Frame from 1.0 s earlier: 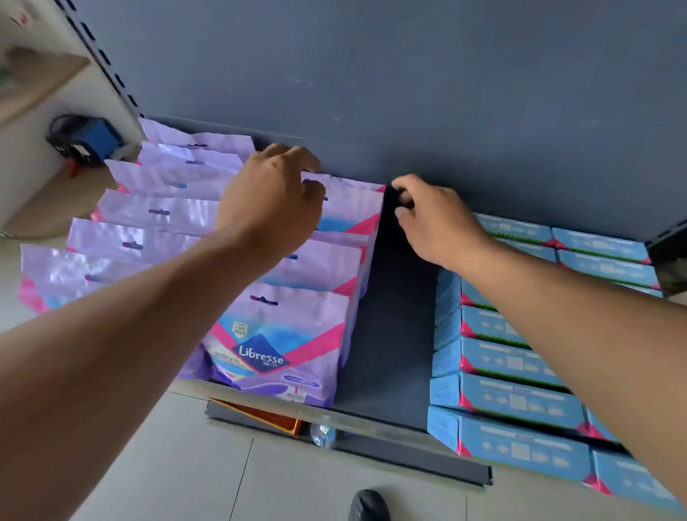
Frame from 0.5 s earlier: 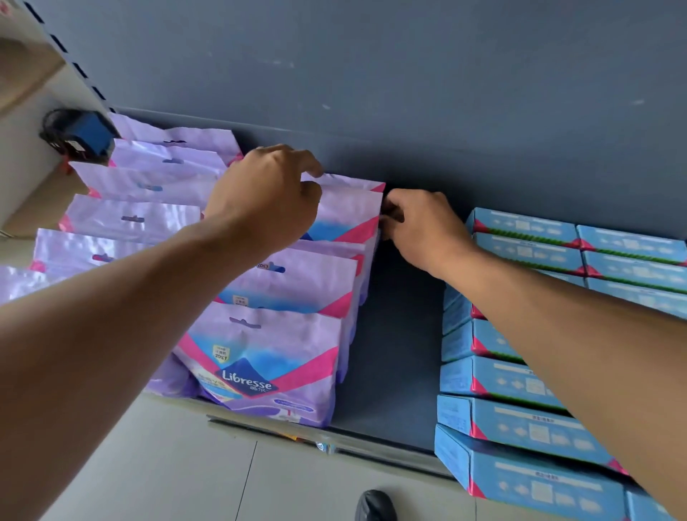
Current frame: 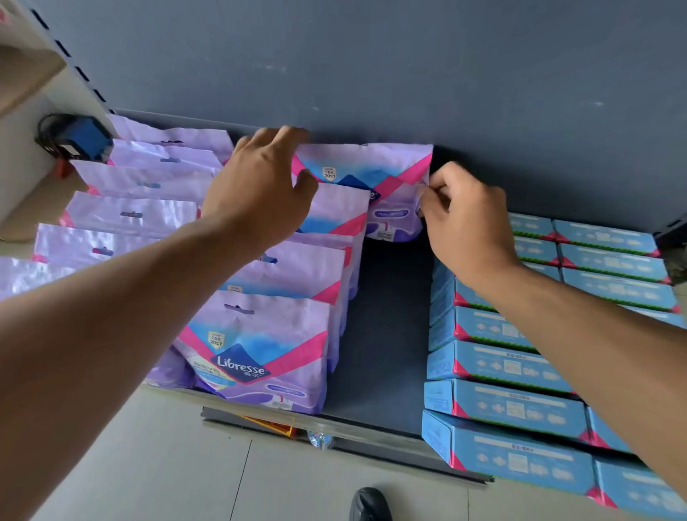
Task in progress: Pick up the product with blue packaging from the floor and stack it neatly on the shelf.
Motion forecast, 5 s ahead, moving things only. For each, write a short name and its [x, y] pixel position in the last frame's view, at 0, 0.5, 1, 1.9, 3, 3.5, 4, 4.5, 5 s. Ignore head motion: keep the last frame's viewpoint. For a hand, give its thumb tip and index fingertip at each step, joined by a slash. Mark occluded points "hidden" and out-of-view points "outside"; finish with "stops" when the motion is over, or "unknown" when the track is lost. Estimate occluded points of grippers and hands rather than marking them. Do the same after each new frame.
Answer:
purple Libresse pad pack: [363, 188] [422, 155] [451, 154] [455, 131] [479, 151] [467, 167] [430, 154] [377, 158] [319, 173]
purple Libresse pad pack: [335, 213] [335, 213] [335, 213] [335, 213] [352, 220] [343, 220] [329, 215] [323, 212] [320, 223]
left hand: [304, 166]/[304, 128] [359, 153]/[348, 79] [425, 125]/[395, 113] [370, 61]/[372, 83] [349, 214]/[380, 212] [349, 216]/[361, 213] [319, 195]/[341, 173] [305, 193]/[332, 187] [299, 197]/[317, 192]
right hand: [425, 186]/[431, 198] [510, 160]/[510, 180] [548, 169]/[542, 182] [493, 144]/[514, 114] [518, 166]/[540, 143] [499, 184]/[525, 164] [461, 163]/[490, 138] [405, 167]/[433, 140] [352, 198]/[349, 193]

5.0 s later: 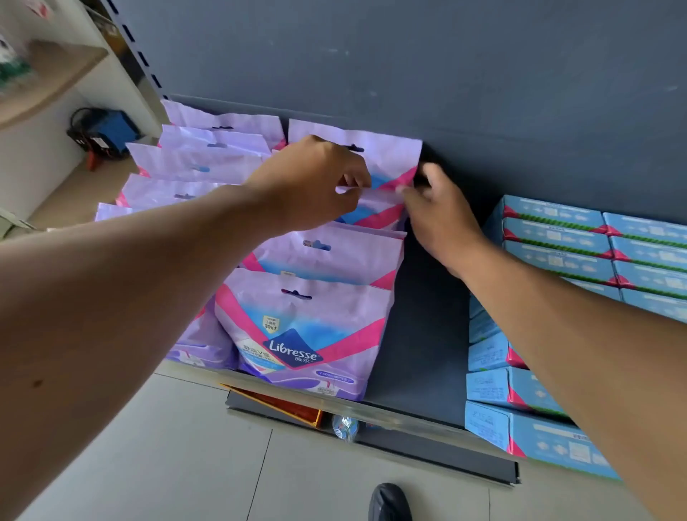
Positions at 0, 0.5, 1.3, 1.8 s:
purple Libresse pad pack: [365, 211] [357, 186] stops
left hand: [352, 182]/[368, 178] [346, 319]/[364, 208] [335, 335]/[344, 242] [78, 275]/[21, 209]
right hand: [400, 186]/[395, 181] [418, 157]/[382, 175] [427, 189]/[407, 197] [378, 272]/[416, 232]

